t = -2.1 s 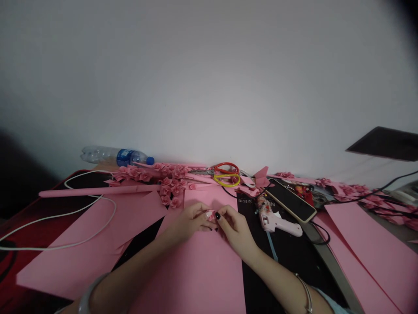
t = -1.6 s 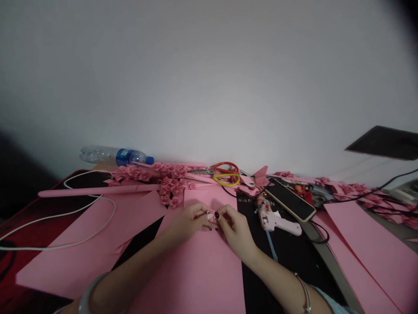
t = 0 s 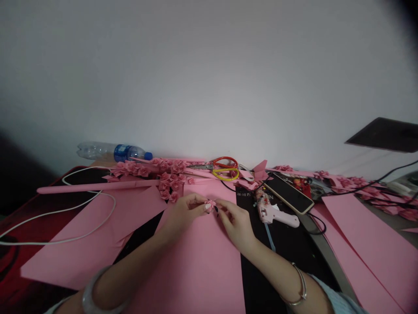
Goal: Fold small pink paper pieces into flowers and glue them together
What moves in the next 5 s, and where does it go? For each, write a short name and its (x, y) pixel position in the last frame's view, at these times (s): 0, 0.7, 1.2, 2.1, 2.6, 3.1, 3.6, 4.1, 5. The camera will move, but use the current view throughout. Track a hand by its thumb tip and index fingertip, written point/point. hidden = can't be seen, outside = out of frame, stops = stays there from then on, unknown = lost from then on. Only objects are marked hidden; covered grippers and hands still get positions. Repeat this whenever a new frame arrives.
left hand: (213, 206)/(211, 205) (212, 206)/(211, 206) (211, 207)/(210, 207) (212, 210)/(212, 211) (214, 212)/(210, 210) (213, 216)/(214, 214) (213, 216)/(213, 216) (212, 213)/(212, 216) (211, 214)/(209, 210)
right hand: (220, 209)/(211, 203) (218, 209)/(209, 205) (217, 211)/(207, 203) (217, 211)/(216, 220) (218, 209)/(217, 210) (216, 209)/(219, 216) (215, 207)/(219, 212) (214, 205)/(223, 213) (213, 209)/(216, 211)

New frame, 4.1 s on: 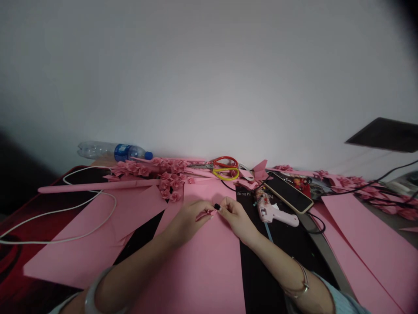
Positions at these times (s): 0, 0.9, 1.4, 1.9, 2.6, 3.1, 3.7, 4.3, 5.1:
small pink paper flower: (213, 212) (211, 210) (213, 214) (212, 212) (211, 213) (210, 215) (207, 201) stops
left hand: (213, 212)/(213, 215) (212, 214)/(210, 210) (214, 217)/(211, 217) (212, 212)/(213, 215) (213, 218)/(210, 216) (209, 217)/(210, 218) (211, 202)/(210, 198) (206, 192)/(204, 193) (208, 203)/(206, 194)
right hand: (215, 204)/(223, 213) (214, 209)/(217, 210) (215, 208)/(222, 215) (214, 206)/(224, 214) (213, 209)/(220, 215) (213, 211)/(223, 216) (221, 203)/(225, 214) (289, 223)/(276, 208) (273, 213)/(266, 208)

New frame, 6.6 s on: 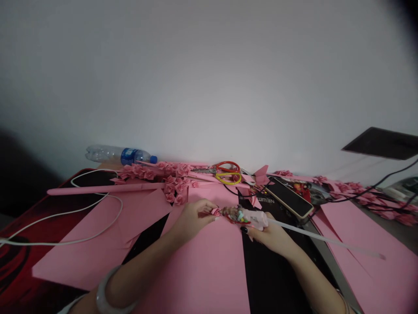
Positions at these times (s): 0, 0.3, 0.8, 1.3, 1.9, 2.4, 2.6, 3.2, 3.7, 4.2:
small pink paper flower: (215, 212) (216, 212) (215, 211) (214, 209) (210, 203) (214, 207) (216, 209) (217, 212) stops
left hand: (215, 216)/(217, 212) (215, 217)/(217, 212) (215, 216)/(217, 212) (214, 214)/(215, 210) (212, 207)/(211, 202) (215, 211)/(216, 206) (216, 216)/(218, 209) (218, 218)/(218, 212) stops
right hand: (245, 226)/(252, 236) (246, 225)/(251, 239) (245, 225)/(251, 238) (242, 227)/(247, 231) (252, 220)/(248, 212) (249, 228)/(252, 231) (250, 229)/(255, 235) (246, 225)/(252, 234) (243, 231)/(248, 234) (244, 230)/(247, 231)

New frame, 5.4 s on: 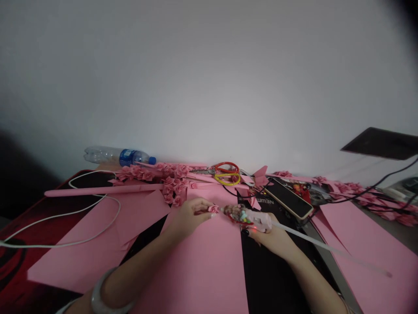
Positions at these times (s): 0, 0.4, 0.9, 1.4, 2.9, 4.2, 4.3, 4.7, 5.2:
pale pink hot glue gun: (251, 219) (251, 213) (254, 212) (256, 210) (250, 217) (249, 219) (249, 219) (249, 217) hidden
right hand: (244, 229)/(247, 230) (266, 210)/(245, 228) (271, 205)/(245, 228) (265, 200)/(241, 212) (244, 227)/(244, 228) (240, 225)/(235, 222) (240, 224)/(234, 221) (242, 222)/(240, 223) unknown

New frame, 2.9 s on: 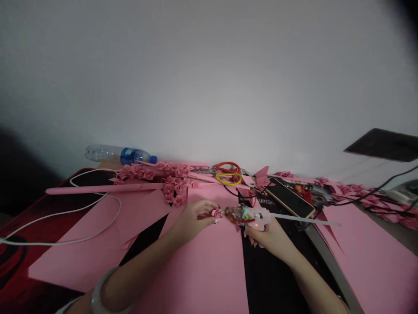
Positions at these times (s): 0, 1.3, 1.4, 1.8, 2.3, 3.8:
right hand: (245, 228)/(245, 229) (241, 225)/(236, 223) (241, 225)/(234, 221) (243, 222)/(241, 224) unknown

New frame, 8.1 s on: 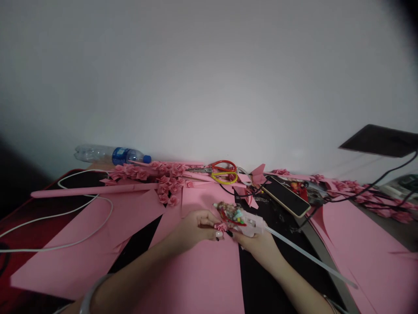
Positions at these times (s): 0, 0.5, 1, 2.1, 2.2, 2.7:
pale pink hot glue gun: (246, 222) (246, 222) (247, 221) (251, 215) (251, 215) (253, 212)
left hand: (224, 237)/(221, 230) (224, 230)/(223, 228) (223, 226)/(223, 229) (222, 226)/(223, 227) (222, 226)/(222, 227) (218, 224)/(219, 225)
right hand: (232, 229)/(229, 228) (233, 229)/(230, 230) (233, 228)/(231, 229) (237, 222)/(241, 225) (237, 221)/(240, 225) (241, 214)/(238, 219)

